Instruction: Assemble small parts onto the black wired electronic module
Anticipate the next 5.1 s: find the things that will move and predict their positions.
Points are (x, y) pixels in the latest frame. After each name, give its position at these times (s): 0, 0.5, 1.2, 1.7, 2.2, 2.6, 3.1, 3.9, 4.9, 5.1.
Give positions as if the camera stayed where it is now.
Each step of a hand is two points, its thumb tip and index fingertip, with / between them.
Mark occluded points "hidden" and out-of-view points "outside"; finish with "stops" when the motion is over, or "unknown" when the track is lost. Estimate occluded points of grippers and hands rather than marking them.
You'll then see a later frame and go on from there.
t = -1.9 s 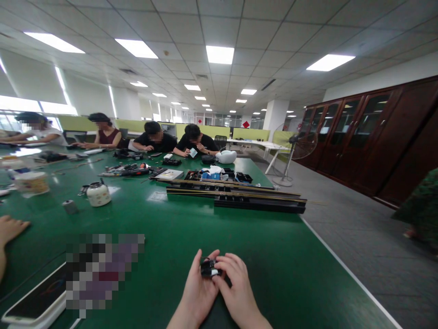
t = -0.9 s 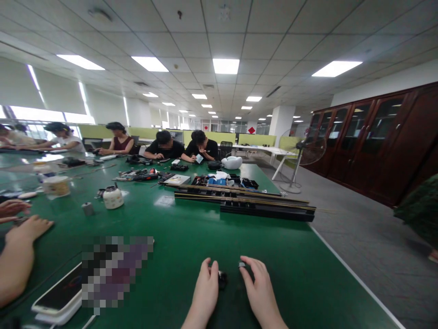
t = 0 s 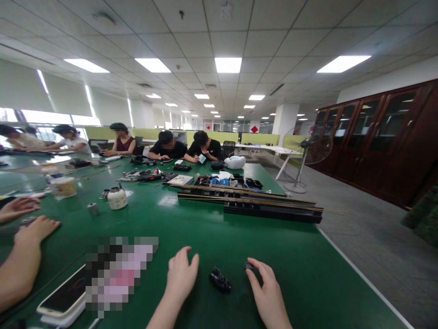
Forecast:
small gray part: (249, 266) (260, 259) (234, 274) (229, 273) (221, 284) (221, 288) (222, 287) (226, 282) stops
left hand: (197, 255)/(192, 249) (217, 287)/(220, 263) (217, 290)/(218, 291) (217, 303)/(226, 281) (210, 301)/(220, 266) (212, 301)/(220, 279) (212, 293)/(217, 273) (219, 285)/(218, 268) (220, 288)/(218, 265) (220, 287)/(218, 270)
right hand: (249, 270)/(247, 261) (260, 262)/(258, 255) (237, 278)/(234, 270) (233, 278)/(230, 270) (222, 290)/(219, 283) (223, 296)/(217, 287) (223, 294)/(219, 286) (227, 288)/(221, 280) (228, 292)/(221, 277) (228, 292)/(223, 278)

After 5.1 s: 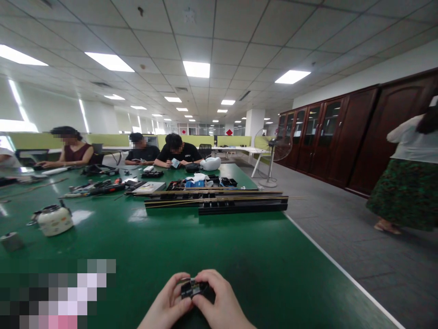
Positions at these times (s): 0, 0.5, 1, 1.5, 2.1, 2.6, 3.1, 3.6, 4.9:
small gray part: (196, 287) (198, 281) (217, 264) (232, 255) (198, 281) (197, 286) (195, 292) (194, 289) (227, 258)
right hand: (199, 300)/(193, 285) (202, 293)/(196, 282) (218, 268)/(214, 257) (232, 259)/(231, 250) (200, 289)/(197, 280) (196, 298)/(192, 290) (197, 298)/(192, 289) (197, 295)/(191, 286) (226, 262)/(226, 250)

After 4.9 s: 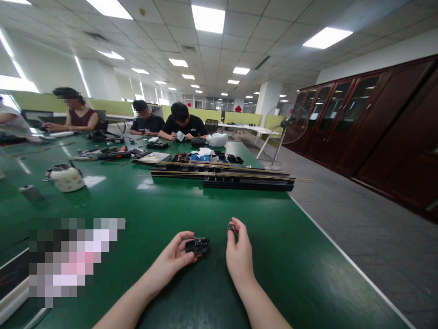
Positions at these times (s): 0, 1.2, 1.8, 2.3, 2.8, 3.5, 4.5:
small gray part: (231, 227) (203, 243) (200, 249) stops
right hand: (230, 230)/(231, 220) (203, 251)/(200, 241) (201, 255)/(196, 247) (201, 255)/(196, 246) (201, 254)/(197, 246) (202, 254)/(199, 246) (202, 256)/(197, 250)

